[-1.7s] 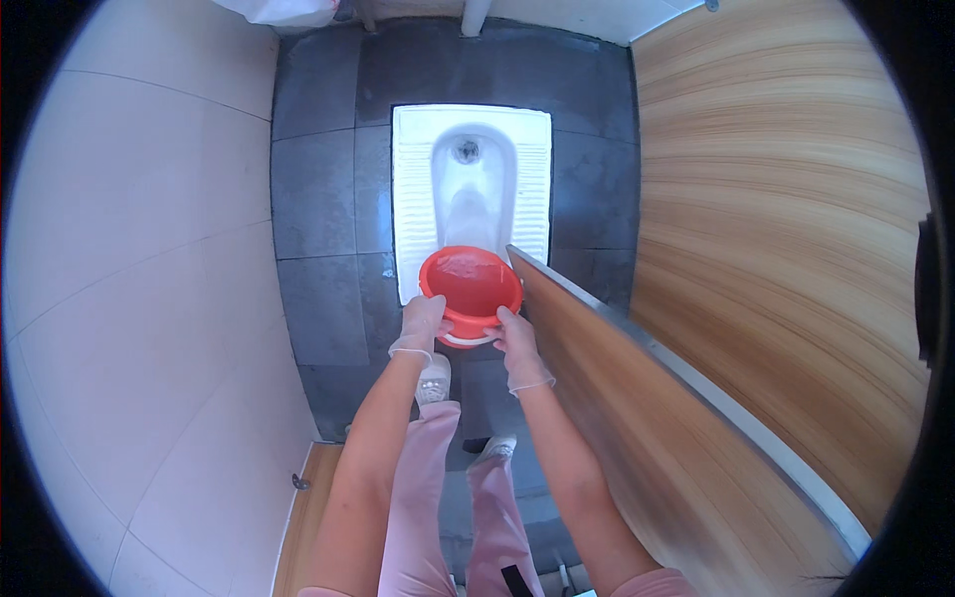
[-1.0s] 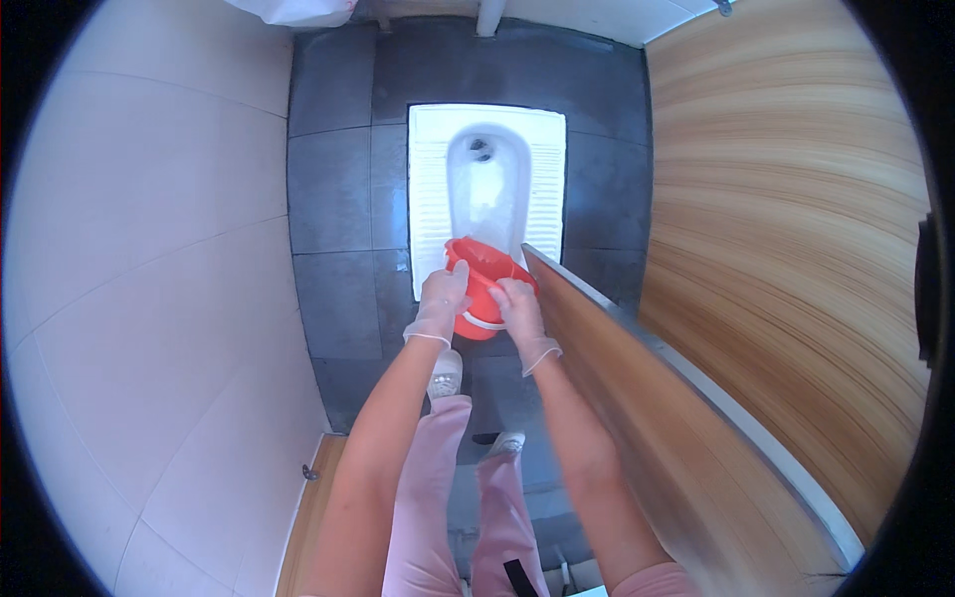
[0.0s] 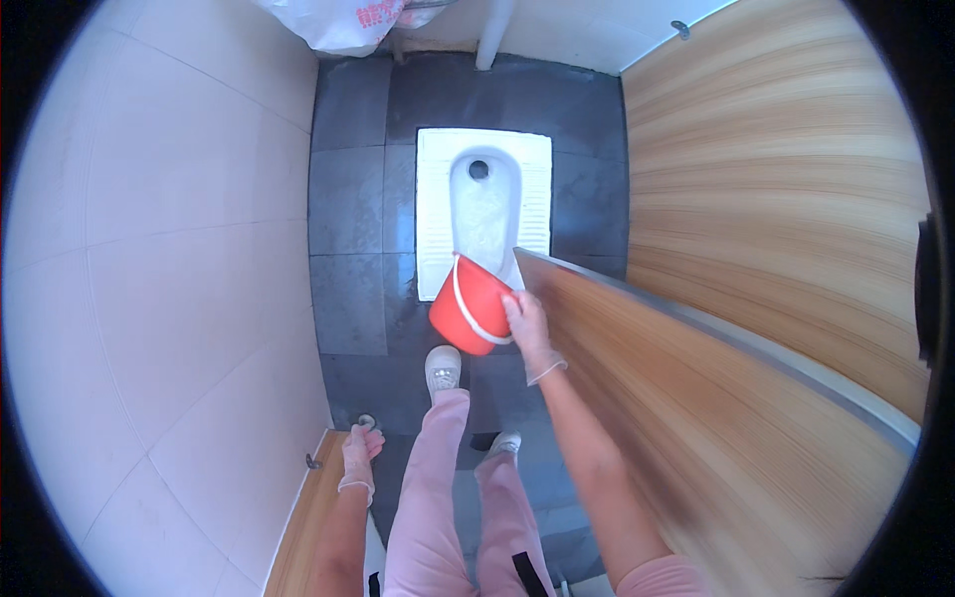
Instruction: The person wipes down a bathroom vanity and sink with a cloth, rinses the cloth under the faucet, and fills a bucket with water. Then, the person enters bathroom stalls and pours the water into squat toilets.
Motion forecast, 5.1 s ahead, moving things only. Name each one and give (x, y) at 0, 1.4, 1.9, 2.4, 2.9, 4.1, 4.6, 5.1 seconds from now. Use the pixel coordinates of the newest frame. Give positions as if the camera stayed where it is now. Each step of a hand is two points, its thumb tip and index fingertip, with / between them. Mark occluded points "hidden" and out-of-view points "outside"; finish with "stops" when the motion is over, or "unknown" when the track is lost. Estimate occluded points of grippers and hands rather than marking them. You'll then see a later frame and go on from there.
red plastic bucket: (475, 306) outside outside outside outside outside stops
left hand: (355, 424)/(369, 427) (524, 500)/(516, 490) (656, 486)/(645, 476) (611, 595)/(609, 589) outside outside stops
right hand: (503, 299)/(510, 298) outside outside outside outside outside stops

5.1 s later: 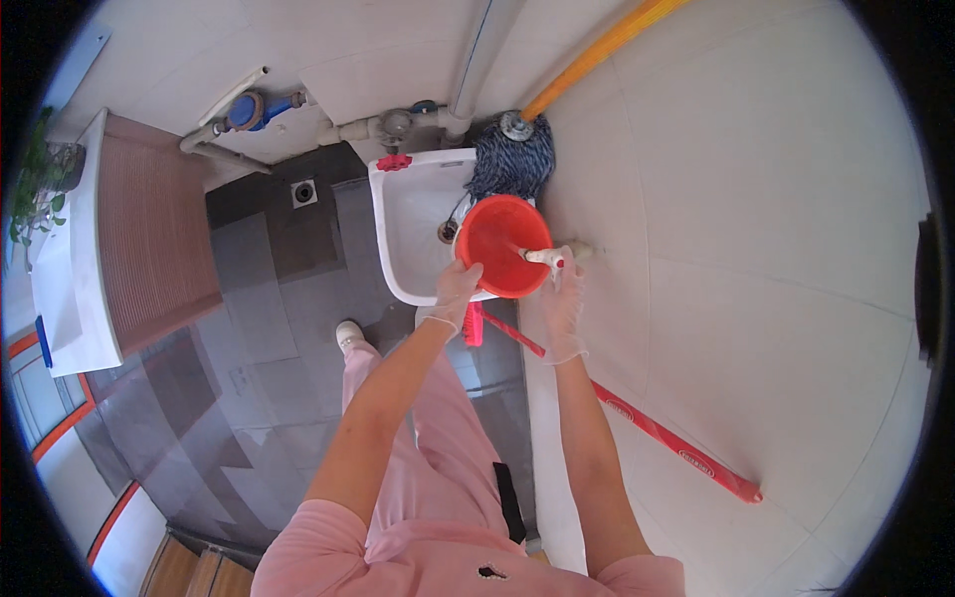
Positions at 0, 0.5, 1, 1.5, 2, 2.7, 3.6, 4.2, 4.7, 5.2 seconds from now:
red plastic bucket: (504, 246) (503, 245) (498, 248) (505, 255) (357, 324) (203, 531) (149, 556) (114, 536) (108, 534) (134, 565)
white tap handle with red dot: (560, 263) (562, 261) (562, 261) (567, 258) (529, 283) hidden hidden hidden hidden hidden
left hand: (479, 265)/(480, 262) (480, 264)/(480, 264) (480, 268)/(469, 271) (485, 270)/(478, 273) (346, 356)/(349, 346) (222, 541)/(220, 533) (252, 585)/(255, 578) (229, 592)/(235, 589) (210, 566)/(206, 565) (170, 587)/(173, 584)
right hand: (551, 283)/(567, 251) (547, 284)/(567, 275) (562, 287)/(563, 284) (555, 272)/(553, 276) (457, 329)/(458, 334) (221, 530)/(202, 526) (150, 549)/(146, 551) (116, 533)/(114, 535) (110, 533)/(109, 535) (132, 561)/(130, 562)

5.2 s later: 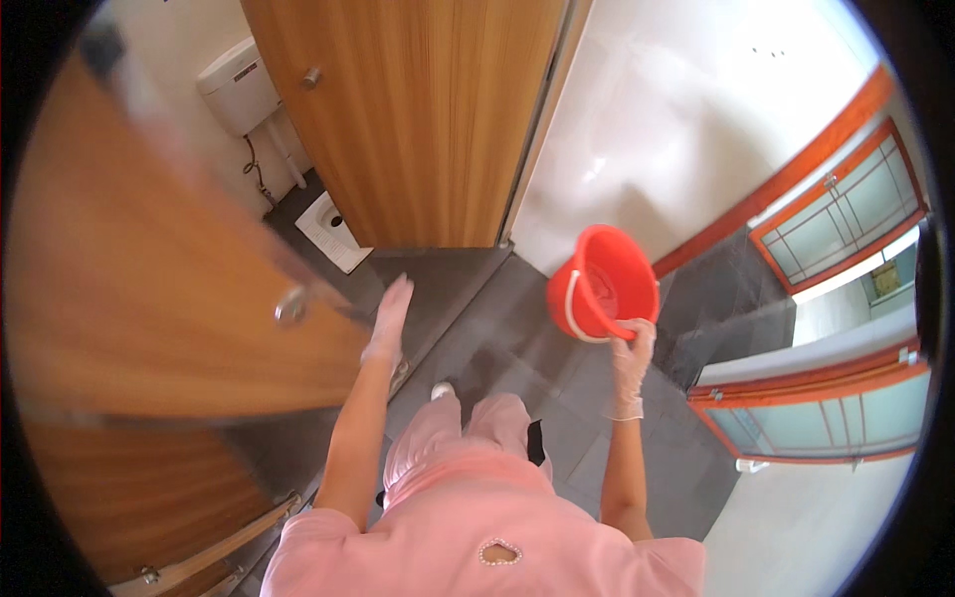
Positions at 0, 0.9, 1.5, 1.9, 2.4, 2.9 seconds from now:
red plastic bucket: (603, 285) (409, 215) (358, 226) (346, 229) (332, 224) (368, 215)
wooden stall door: (415, 119) (436, 99) (460, 108) stops
left hand: (408, 286)/(404, 278) (379, 164)/(358, 166) (343, 338)/(342, 352) (367, 377)/(367, 386) (350, 344)/(351, 359) (433, 387)/(431, 391)
right hand: (611, 334)/(622, 328) (440, 231)/(437, 219) (367, 229)/(367, 224) (341, 222)/(348, 219) (324, 207)/(337, 212) (378, 218)/(382, 211)

